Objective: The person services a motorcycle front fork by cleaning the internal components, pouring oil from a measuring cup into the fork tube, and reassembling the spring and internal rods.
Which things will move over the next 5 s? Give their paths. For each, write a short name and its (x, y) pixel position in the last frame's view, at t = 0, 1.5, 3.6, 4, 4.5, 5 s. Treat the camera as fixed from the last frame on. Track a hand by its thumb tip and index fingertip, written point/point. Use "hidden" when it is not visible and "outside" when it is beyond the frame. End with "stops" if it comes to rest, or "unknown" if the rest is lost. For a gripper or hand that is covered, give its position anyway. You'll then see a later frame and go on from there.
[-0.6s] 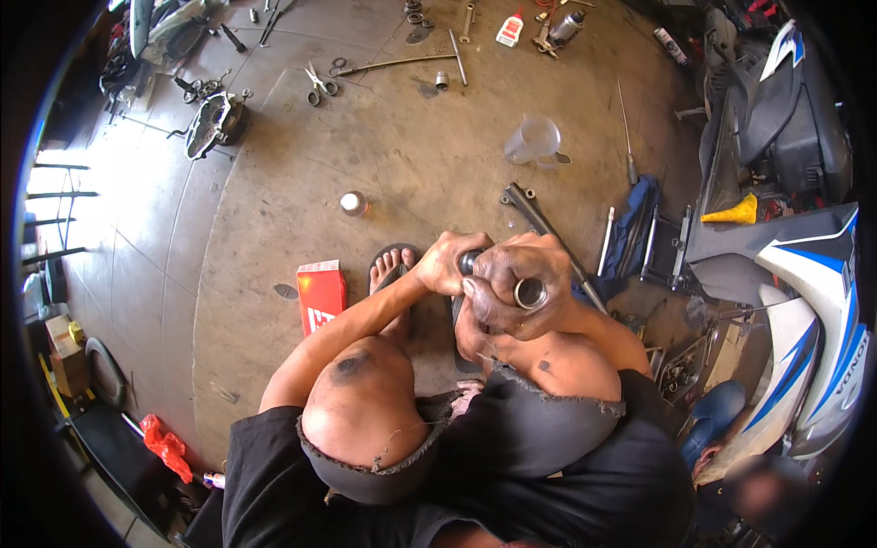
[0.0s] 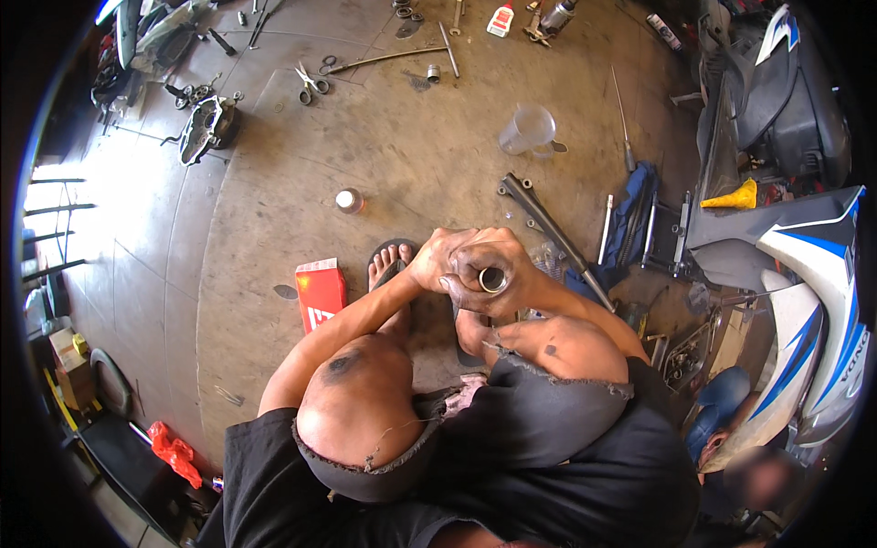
motorcycle front fork leg with open chrome tube: (480, 273) (502, 274) (407, 263) (422, 252) (487, 262) (496, 301)
long steel fork coil spring: hidden hidden (613, 220) (645, 246) (662, 230) (751, 179)
left hand: (482, 286)/(480, 259) (486, 279)/(484, 255) (457, 266)/(455, 245) (455, 264)/(454, 245) (500, 258)/(499, 243) (537, 278)/(561, 231)
right hand: (450, 288)/(480, 283) (487, 280)/(526, 288) (616, 256)/(617, 262) (646, 272)/(635, 265) (678, 239)/(658, 232) (845, 239)/(829, 204)

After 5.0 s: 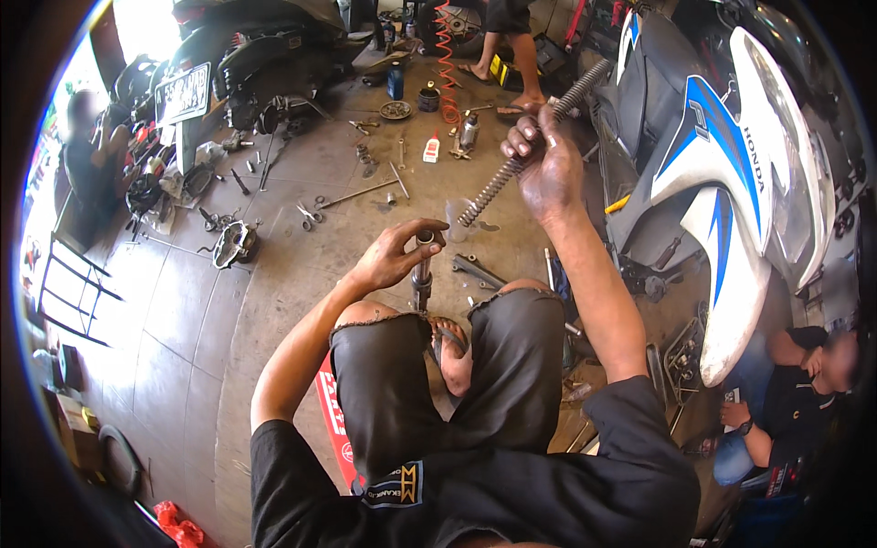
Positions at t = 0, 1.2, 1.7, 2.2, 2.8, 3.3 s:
long steel fork coil spring: (533, 144) (442, 150) (427, 232) hidden hidden hidden
left hand: (437, 249)/(443, 225) (439, 250)/(440, 232) (437, 248)/(434, 231) (441, 252)/(442, 234) (432, 282)/(432, 253) (432, 292)/(428, 271)
right hand: (551, 107)/(525, 107) (439, 203)/(436, 200) (432, 214)/(432, 208) (431, 185)/(428, 183) (444, 273)/(429, 235) (422, 272)/(412, 256)

